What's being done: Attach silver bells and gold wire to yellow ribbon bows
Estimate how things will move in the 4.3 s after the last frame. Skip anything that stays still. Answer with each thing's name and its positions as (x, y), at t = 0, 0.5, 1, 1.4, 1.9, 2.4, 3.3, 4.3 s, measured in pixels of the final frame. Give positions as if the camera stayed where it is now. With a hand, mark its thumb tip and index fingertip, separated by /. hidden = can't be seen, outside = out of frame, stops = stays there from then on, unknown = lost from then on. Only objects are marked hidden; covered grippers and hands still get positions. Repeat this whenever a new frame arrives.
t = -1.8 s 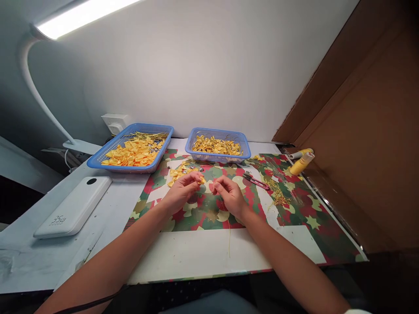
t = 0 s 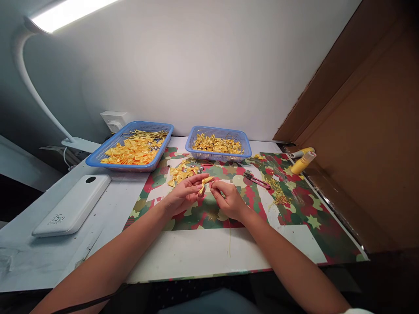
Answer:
yellow ribbon bow: (205, 183) (205, 183) (205, 183) (205, 184) (206, 185) (206, 185) (207, 185) (214, 183)
needle with yellow thread: (210, 184) (210, 184) (210, 184) (210, 185) hidden hidden hidden (220, 177)
left hand: (203, 187)/(207, 176) (203, 188)/(207, 176) (203, 188)/(207, 176) (204, 189)/(208, 176) (204, 189)/(208, 178) (205, 190)/(208, 179) (208, 188)/(210, 176) (209, 192)/(215, 183)
right hand: (213, 190)/(216, 198) (213, 190)/(216, 198) (213, 190)/(216, 198) (213, 191)/(216, 198) (211, 191)/(211, 197) (210, 191)/(207, 197) (208, 187)/(206, 192) (222, 175)/(220, 178)

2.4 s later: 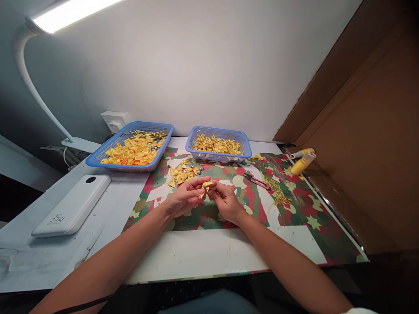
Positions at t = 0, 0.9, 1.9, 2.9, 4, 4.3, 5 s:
yellow ribbon bow: (206, 186) (207, 186) (214, 183) (210, 191) stops
small silver bell: (202, 169) (202, 169) (202, 169) (202, 169) (212, 177) stops
needle with yellow thread: hidden hidden (221, 177) (262, 170) (215, 178) stops
left hand: (205, 191)/(208, 179) (208, 188)/(210, 176) (209, 192)/(215, 183) (211, 195)/(210, 197) (210, 177)/(211, 181) stops
right hand: (210, 192)/(207, 197) (208, 188)/(206, 193) (222, 175)/(220, 179) (284, 156)/(282, 159) (215, 179)/(218, 180) stops

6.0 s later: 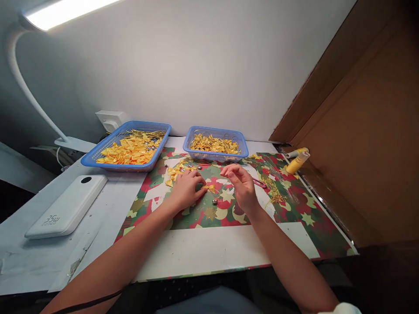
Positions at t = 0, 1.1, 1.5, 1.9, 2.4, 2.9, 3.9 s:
needle with yellow thread: (221, 174) (215, 182) (214, 185) (214, 185) hidden hidden hidden
right hand: (229, 172)/(225, 176) (216, 181)/(220, 190) (215, 179)/(213, 185) (215, 180)/(214, 188) (212, 184)/(217, 193) stops

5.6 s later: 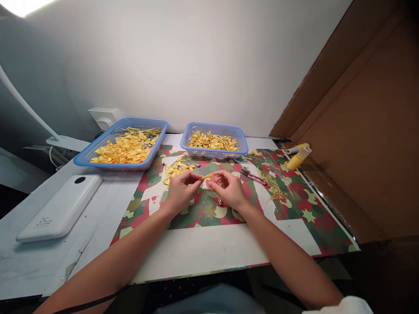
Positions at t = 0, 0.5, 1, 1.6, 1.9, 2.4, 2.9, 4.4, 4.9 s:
yellow ribbon bow: (208, 177) (209, 182) (208, 183) (212, 187) (210, 188) (211, 190) (214, 200) (215, 209) hidden
small silver bell: (220, 201) (220, 201) (220, 201) (213, 187) (208, 192) (210, 192) hidden hidden hidden
needle with yellow thread: hidden hidden hidden (252, 157) (241, 162) (240, 164) (243, 166) hidden hidden
left hand: (203, 180)/(203, 180) (207, 183)/(206, 183) (206, 184)/(208, 186) (210, 188)/(212, 187) (209, 188)/(209, 188) (212, 189)/(212, 188) (219, 206)/(216, 202) (216, 213)/(217, 207) (219, 217)/(215, 223)
right hand: (209, 184)/(211, 176) (209, 185)/(210, 185) (209, 180)/(210, 182) (261, 148)/(261, 151) (249, 153)/(251, 157) stops

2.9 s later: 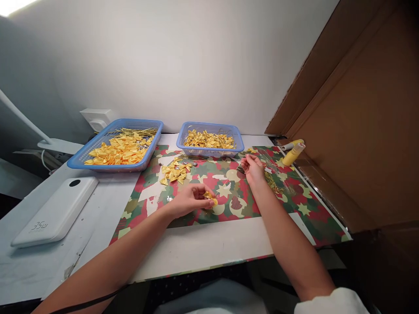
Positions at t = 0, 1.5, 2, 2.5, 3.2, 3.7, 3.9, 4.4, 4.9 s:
yellow ribbon bow: (211, 198) (213, 207) hidden hidden (233, 180) (221, 198) (211, 196) (206, 193) (208, 194)
needle with yellow thread: (240, 163) hidden hidden hidden (216, 154) (219, 155) (224, 156) (221, 155) (228, 159)
left hand: (216, 203)/(213, 199) (214, 211)/(214, 204) (216, 214)/(213, 220) (213, 198)/(215, 192) (231, 187)/(230, 183) (219, 195)/(214, 202) (211, 195)/(207, 202) (202, 190)/(203, 184) (205, 200)/(209, 200)

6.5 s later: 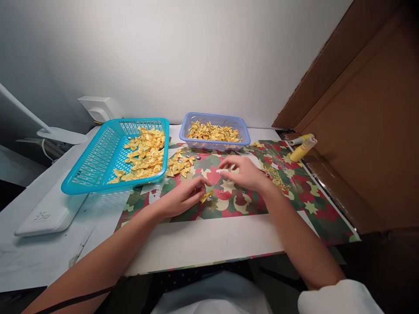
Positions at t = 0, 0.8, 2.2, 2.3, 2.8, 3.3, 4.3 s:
needle with yellow thread: (217, 172) (211, 185) hidden hidden hidden hidden hidden
left hand: (205, 192)/(211, 191) (205, 180)/(207, 178) (213, 194)/(208, 191) (213, 194)/(208, 189) (213, 194)/(207, 184) (213, 197)/(210, 188) (210, 194)/(205, 194)
right hand: (224, 171)/(223, 173) (210, 187)/(223, 193) (215, 168)/(223, 181) (215, 168)/(223, 181) (213, 170)/(222, 184) (212, 168)/(221, 181) unknown

